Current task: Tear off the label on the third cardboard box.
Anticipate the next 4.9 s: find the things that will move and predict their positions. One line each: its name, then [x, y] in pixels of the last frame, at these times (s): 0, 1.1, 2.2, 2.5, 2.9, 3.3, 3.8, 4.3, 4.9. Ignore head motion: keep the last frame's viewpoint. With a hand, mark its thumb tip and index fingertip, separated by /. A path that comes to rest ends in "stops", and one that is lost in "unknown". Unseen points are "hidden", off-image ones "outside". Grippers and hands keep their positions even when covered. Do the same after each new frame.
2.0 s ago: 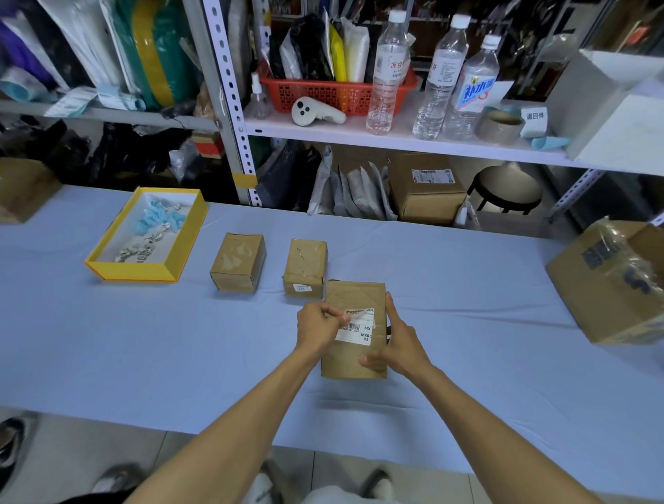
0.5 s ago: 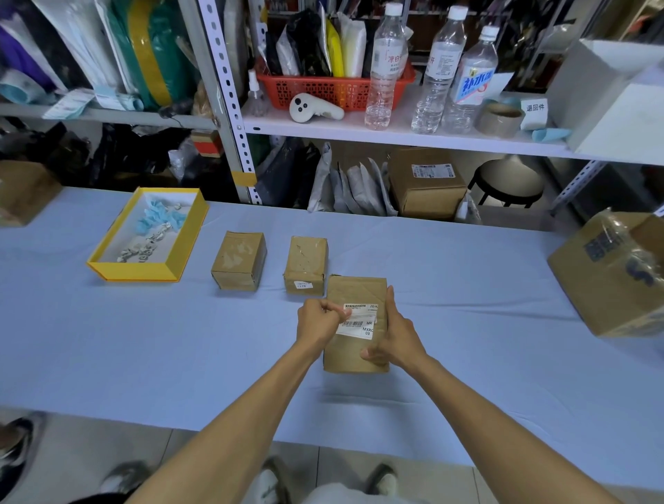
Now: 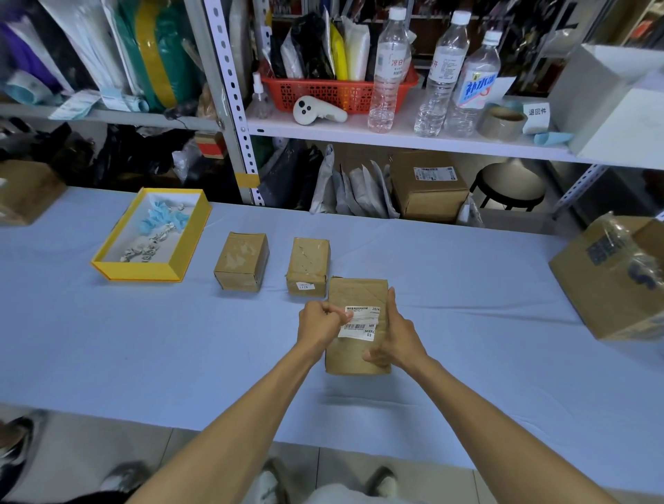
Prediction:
large brown cardboard box: [357, 326] [358, 330] [360, 332] [360, 332] [361, 334] [362, 332] [390, 287] [391, 273] [391, 275]
white barcode label: [360, 323] [308, 269] [311, 270] [310, 270] [314, 271] [317, 270] [358, 235] [370, 239] [378, 270]
left hand: [350, 313]/[347, 318] [331, 336]/[308, 280] [334, 339]/[311, 285] [333, 340]/[310, 285] [334, 340]/[313, 286] [336, 337]/[315, 285] [367, 285]/[357, 244] [371, 260]/[366, 246] [367, 266]/[368, 263]
right hand: [363, 357]/[394, 288] [349, 353]/[395, 278] [355, 313]/[386, 287] [371, 298]/[387, 281] [360, 319]/[386, 286] [379, 317]/[403, 289] [388, 303]/[410, 271] [391, 283]/[412, 257] [388, 278]/[391, 252]

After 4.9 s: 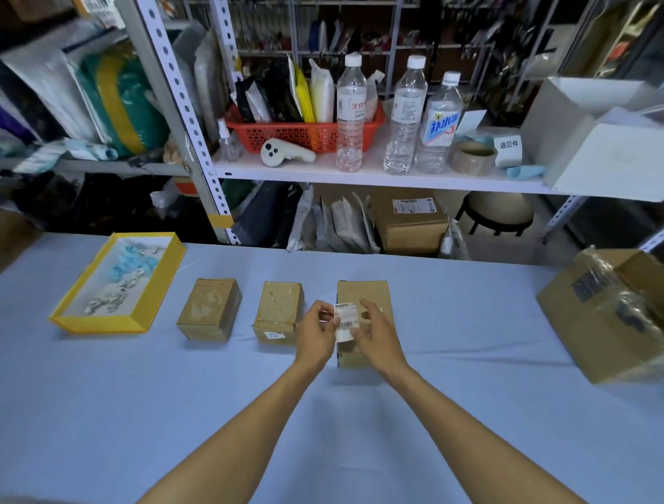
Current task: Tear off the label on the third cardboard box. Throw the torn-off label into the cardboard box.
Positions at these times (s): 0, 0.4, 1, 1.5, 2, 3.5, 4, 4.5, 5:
white barcode label: [345, 321] [343, 343] [348, 348] [360, 355] [349, 353] [336, 333] [364, 344] [479, 401] [626, 398]
left hand: [334, 317]/[334, 314] [338, 342]/[334, 337] [345, 348]/[333, 328] [362, 356]/[362, 357] [347, 363]/[351, 351] [335, 330]/[336, 327] [365, 344]/[360, 341] [474, 391]/[470, 389] [615, 386]/[608, 385]
right hand: [356, 330]/[360, 299] [345, 351]/[354, 337] [362, 354]/[353, 361] [365, 356]/[354, 353] [350, 362]/[348, 352] [337, 331]/[337, 340] [371, 349]/[365, 358] [481, 402]/[485, 407] [632, 394]/[640, 395]

